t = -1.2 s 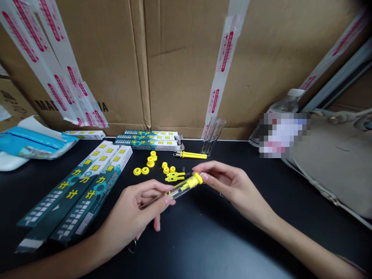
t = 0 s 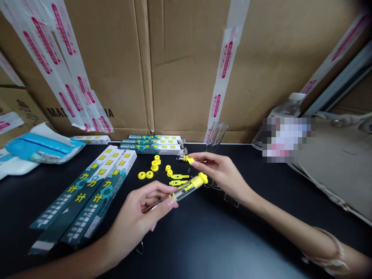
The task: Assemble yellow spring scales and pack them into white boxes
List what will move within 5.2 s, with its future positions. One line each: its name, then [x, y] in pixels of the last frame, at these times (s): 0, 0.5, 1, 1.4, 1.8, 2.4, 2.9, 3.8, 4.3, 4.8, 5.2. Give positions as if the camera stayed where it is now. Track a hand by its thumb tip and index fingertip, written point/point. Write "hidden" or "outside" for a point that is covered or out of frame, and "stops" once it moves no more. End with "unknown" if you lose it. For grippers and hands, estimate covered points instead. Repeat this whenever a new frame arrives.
small yellow round nut: [191, 161] [209, 175] [211, 174] [213, 175] [212, 177] [213, 181] [213, 180] [209, 175] [204, 171] [201, 168] [203, 167]
left hand: [178, 197]/[178, 194] [179, 197]/[178, 194] [178, 198]/[177, 194] [180, 198]/[177, 196] [179, 199]/[178, 196] [180, 204]/[179, 200] [179, 204]/[179, 200] [178, 202]/[178, 200] [175, 200]/[175, 198] [174, 198]/[173, 197] [175, 192]/[170, 201]
right hand: [192, 163]/[187, 158] [210, 179]/[207, 173] [214, 182]/[207, 172] [214, 182]/[210, 168] [213, 181]/[207, 173] [212, 179]/[209, 186] [212, 182]/[208, 183] [205, 189]/[201, 176] [202, 181]/[196, 174] [198, 180]/[194, 168] [200, 180]/[197, 167]

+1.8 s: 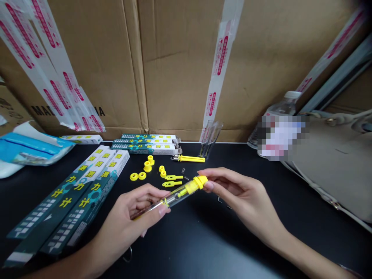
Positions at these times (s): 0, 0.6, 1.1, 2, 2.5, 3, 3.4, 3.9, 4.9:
small yellow round nut: [203, 181] [204, 185] [204, 184] [200, 180] [195, 175] [192, 172] [194, 171] [191, 170] [196, 173]
left hand: [170, 203]/[170, 199] [170, 209]/[171, 204] [169, 208]/[171, 204] [168, 207]/[169, 203] [166, 204]/[167, 201] [164, 202]/[165, 200] [165, 196]/[161, 205] [163, 197]/[157, 206] [164, 195]/[163, 200]
right hand: [205, 184]/[199, 176] [204, 182]/[201, 188] [204, 185]/[200, 186] [196, 193]/[193, 178] [193, 185]/[188, 176] [189, 183]/[186, 170] [192, 183]/[189, 169] [190, 180]/[188, 163] [193, 182]/[192, 169]

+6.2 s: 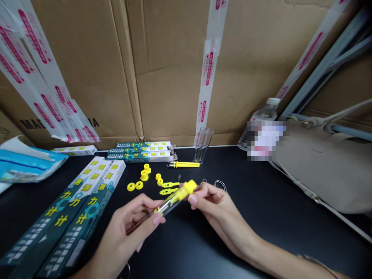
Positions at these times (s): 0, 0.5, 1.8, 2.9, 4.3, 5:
left hand: [167, 214]/[161, 217] [165, 216]/[164, 216] [144, 197]/[156, 204] [142, 205]/[153, 231] [160, 212]/[146, 217] [161, 212]/[146, 219]
right hand: [189, 199]/[196, 201] [196, 192]/[190, 181] [191, 192]/[185, 178] [191, 192]/[184, 185] [189, 190]/[181, 177] [189, 191]/[185, 184]

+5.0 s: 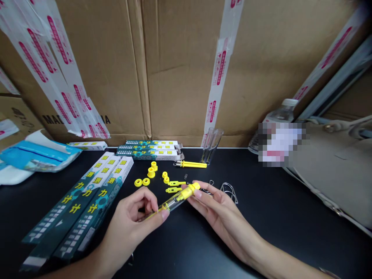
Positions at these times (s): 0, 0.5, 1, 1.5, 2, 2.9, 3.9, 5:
small yellow round nut: [196, 187] [192, 181] [197, 186] stops
left hand: [167, 208]/[152, 213] [166, 206]/[155, 212] [169, 215]/[158, 222] [169, 214]/[159, 223] [168, 216]/[159, 227] stops
right hand: [196, 189]/[192, 182] [198, 187]/[190, 178] [199, 189]/[191, 181] [196, 192]/[189, 183] [197, 191]/[191, 178] [198, 192]/[192, 178] [196, 192]/[193, 190] [196, 192]/[195, 192]

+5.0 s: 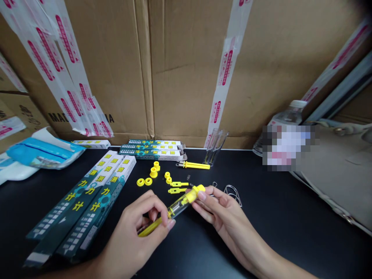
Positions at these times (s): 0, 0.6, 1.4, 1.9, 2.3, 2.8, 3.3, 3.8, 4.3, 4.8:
right hand: [199, 194]/[199, 194] [199, 194]/[192, 184] [198, 193]/[197, 194] [198, 193]/[196, 195] [198, 193]/[192, 188] [198, 192]/[193, 186] [198, 193]/[191, 186] [196, 193]/[193, 195] [196, 192]/[191, 192] [197, 194]/[191, 186]

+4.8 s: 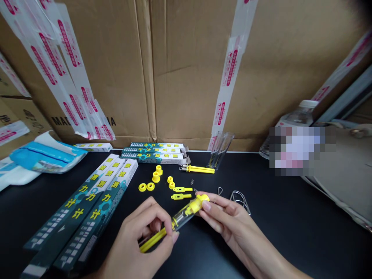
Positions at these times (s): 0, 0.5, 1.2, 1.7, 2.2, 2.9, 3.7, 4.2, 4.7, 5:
clear tube spring scale with yellow ends: [172, 224] [174, 230] [176, 223] [176, 223] [176, 223] [173, 217] [170, 219] [166, 226] [165, 227] [166, 229]
small yellow round nut: [205, 199] [208, 204] [212, 202] [214, 203] [213, 202] [209, 199] [211, 215] [208, 218] [207, 220] [207, 223]
left hand: [171, 229]/[166, 242] [172, 235]/[169, 248] [181, 228]/[185, 215] [183, 228]/[184, 215] [181, 229]/[184, 214] [174, 224]/[183, 210] [210, 223]/[201, 209] [196, 221]/[197, 214] [193, 224]/[193, 225] [195, 225]/[195, 228]
right hand: [202, 202]/[196, 192] [202, 203]/[209, 215] [211, 202]/[201, 199] [213, 205]/[206, 201] [212, 202]/[205, 200] [209, 209]/[202, 196] [209, 220]/[204, 215] [206, 219]/[204, 221] [206, 219]/[204, 223] [209, 219]/[211, 237]

